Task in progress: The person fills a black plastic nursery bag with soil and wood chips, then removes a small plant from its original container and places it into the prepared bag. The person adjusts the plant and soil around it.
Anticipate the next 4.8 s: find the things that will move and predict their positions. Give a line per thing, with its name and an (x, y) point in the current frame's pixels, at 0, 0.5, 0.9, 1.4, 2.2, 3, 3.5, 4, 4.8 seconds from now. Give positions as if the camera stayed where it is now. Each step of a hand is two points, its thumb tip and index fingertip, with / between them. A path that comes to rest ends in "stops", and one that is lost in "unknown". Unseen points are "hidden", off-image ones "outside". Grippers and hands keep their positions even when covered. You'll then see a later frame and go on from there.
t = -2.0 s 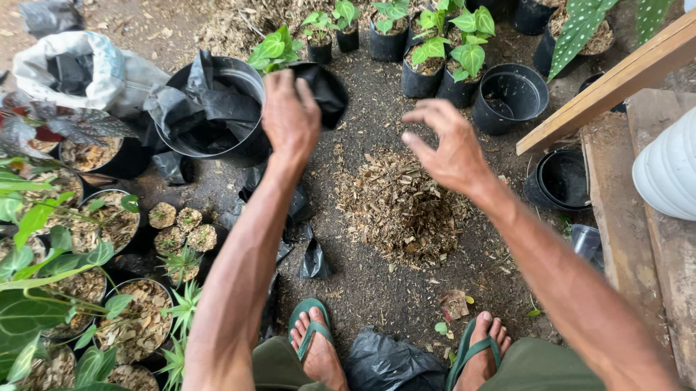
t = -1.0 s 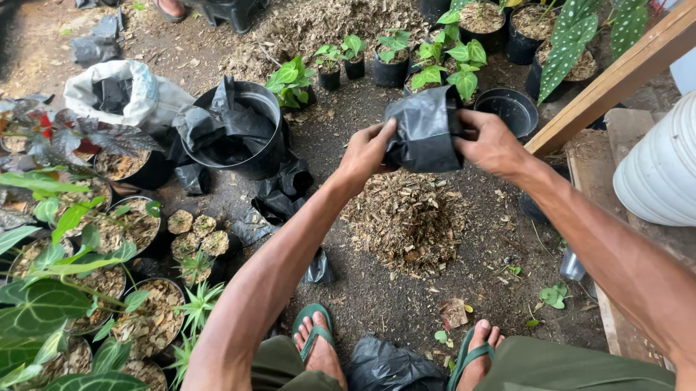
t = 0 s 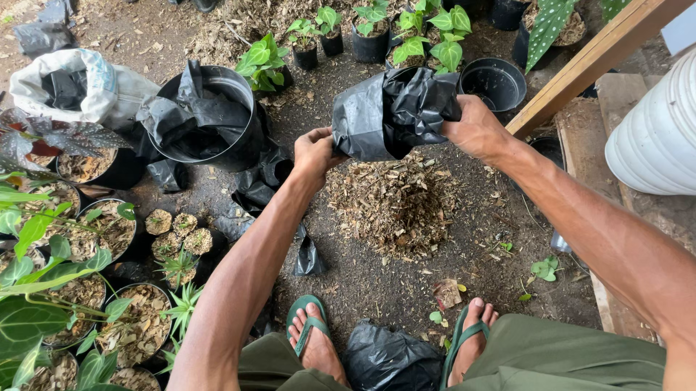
black plastic nursery bag: (364, 122) (378, 132) (369, 134) (377, 138) (232, 113) (218, 122) stops
black plastic nursery bag: (424, 104) (416, 115) (408, 113) (423, 89) (417, 104) (411, 110) (403, 108) (405, 109) (441, 106)
left hand: (335, 135)/(338, 131) (384, 131)/(350, 123) (380, 140)/(354, 131) (370, 131)/(354, 133) (207, 104)/(227, 121) (385, 93)/(392, 107) (393, 101)/(394, 120) (372, 124)/(365, 105) (427, 139)/(412, 146)
right hand: (424, 126)/(430, 129) (408, 138)/(415, 107) (418, 133)/(425, 104) (453, 91)/(437, 97) (436, 103)/(428, 99) (424, 111)/(420, 114) (399, 123)/(414, 119) (447, 108)/(454, 95) (417, 129)/(418, 121)

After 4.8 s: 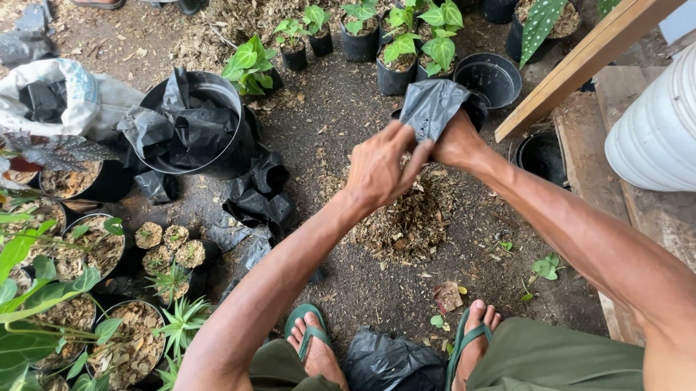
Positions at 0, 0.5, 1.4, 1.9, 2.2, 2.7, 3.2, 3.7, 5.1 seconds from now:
black plastic nursery bag: (435, 109) (421, 129) (402, 125) (393, 108) (392, 102) (347, 83) (331, 92) (360, 114) (403, 242)
left hand: (421, 144)/(406, 152) (376, 130)/(381, 126) (361, 135)/(368, 130) (354, 125)/(357, 117) (352, 126)/(353, 119) (329, 129)/(331, 126) (313, 136)/(315, 133) (333, 149)/(335, 147) (384, 247)/(384, 240)
right hand: (411, 132)/(412, 124) (426, 148)/(417, 131) (406, 130)/(421, 120) (421, 134)/(419, 82) (421, 127)/(423, 64) (395, 193)/(399, 192) (362, 231)/(357, 226) (343, 219)/(343, 203) (393, 227)/(402, 242)

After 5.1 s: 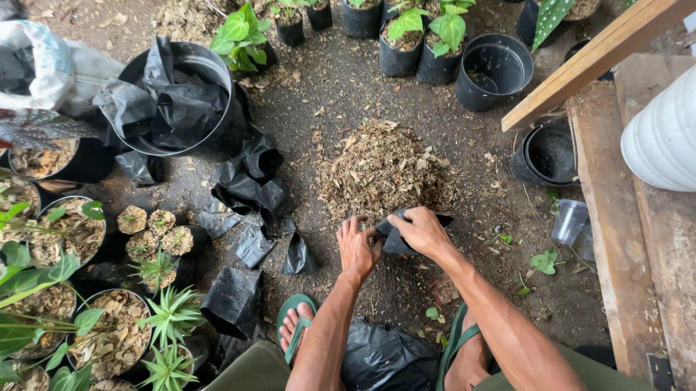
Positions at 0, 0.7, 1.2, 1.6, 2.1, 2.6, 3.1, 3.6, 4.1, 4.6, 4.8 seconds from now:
black plastic nursery bag: (402, 235) (406, 240) (393, 249) (389, 256) (399, 237) (429, 197) (426, 170) (423, 192) (397, 247) (385, 259) (384, 259)
left hand: (383, 240)/(382, 233) (388, 242)/(388, 238) (371, 258)/(378, 253) (369, 263)/(374, 244) (364, 205)/(363, 201) (390, 175)/(389, 167) (383, 186)/(389, 175) (394, 209)/(390, 203) (383, 260)/(378, 248) (364, 268)/(371, 250) (363, 271)/(366, 245)
right hand: (392, 219)/(401, 235) (393, 221)/(399, 236) (390, 236)/(381, 244) (385, 259)/(384, 265) (384, 255)/(381, 257) (418, 209)/(413, 212) (429, 180)/(433, 176) (419, 189)/(436, 212) (385, 241)/(397, 257) (374, 252)/(376, 261) (377, 257)/(374, 252)

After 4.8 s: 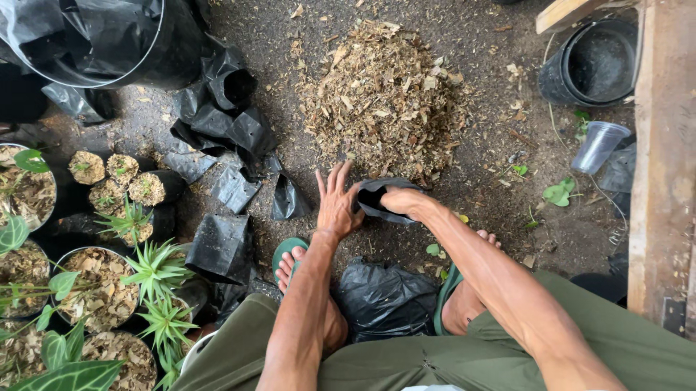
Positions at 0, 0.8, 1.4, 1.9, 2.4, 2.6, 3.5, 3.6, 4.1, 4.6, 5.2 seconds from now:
black plastic nursery bag: (383, 201) (418, 167) (409, 179) (389, 205) (393, 206) (398, 176) (410, 164) (408, 151) (410, 151) (415, 144) (405, 152)
left hand: (360, 214)/(362, 185) (396, 104)/(383, 105) (379, 179)/(375, 172) (371, 169)/(362, 173) (379, 181)/(386, 170) (378, 157)/(382, 144) (411, 127)/(414, 113) (394, 121)/(396, 107) (393, 123)/(394, 108) (405, 127)/(409, 115) (381, 117)/(378, 115)
right hand: (375, 199)/(371, 192) (408, 218)/(404, 212) (398, 195)/(393, 189) (380, 206)/(380, 198) (380, 207)/(375, 204) (408, 169)/(404, 154) (432, 130)/(438, 123) (439, 126)/(447, 124) (440, 134)/(452, 128) (434, 137)/(449, 125) (430, 133)/(436, 128)

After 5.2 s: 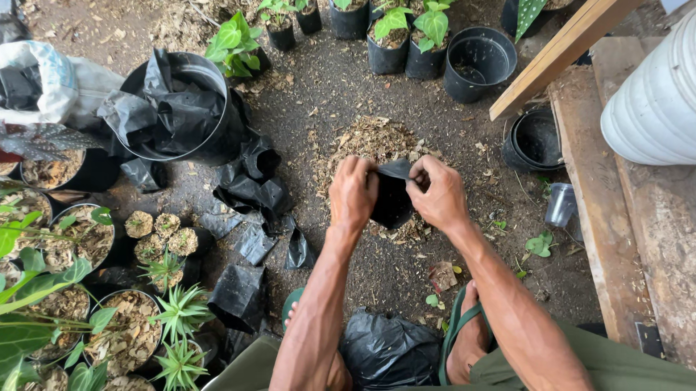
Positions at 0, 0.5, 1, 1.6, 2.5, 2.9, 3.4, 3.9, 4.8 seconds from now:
black plastic nursery bag: (391, 195) (339, 144) (318, 129) (294, 119) (294, 126) (303, 128) (306, 140) (318, 148) (353, 181)
left hand: (372, 171)/(370, 170) (305, 152)/(301, 155) (284, 146)/(281, 150) (259, 144)/(258, 148) (263, 151)/(262, 156) (270, 152)/(269, 157) (273, 161)/(272, 166) (288, 162)/(286, 167) (323, 182)/(320, 186)
right hand: (408, 181)/(413, 177) (420, 252)/(417, 254) (384, 221)/(382, 222) (323, 247)/(313, 223) (354, 164)/(351, 153) (390, 146)/(392, 139) (338, 237)/(329, 218) (370, 211)/(364, 210) (406, 200)/(407, 204)

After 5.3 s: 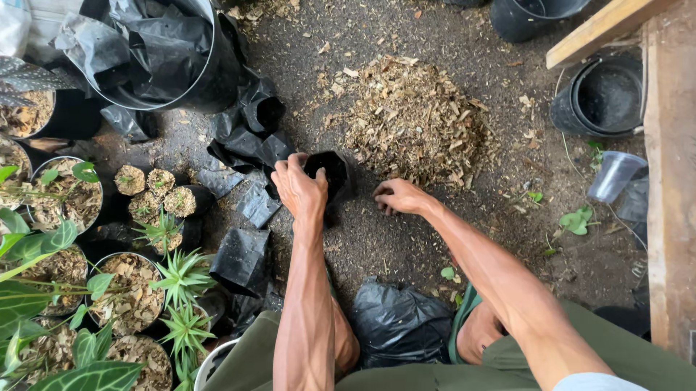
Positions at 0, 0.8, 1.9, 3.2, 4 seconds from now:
black plastic nursery bag: (328, 178) (370, 195) (389, 189) (392, 182) (394, 183)
left hand: (321, 170)/(301, 158) (344, 180)/(319, 170) (368, 189)/(355, 187) (365, 169)/(360, 162) (365, 182)/(369, 157)
right hand: (375, 199)/(371, 196) (401, 152)/(408, 173) (407, 186)/(417, 183) (421, 114)/(429, 73) (422, 148)/(425, 137)

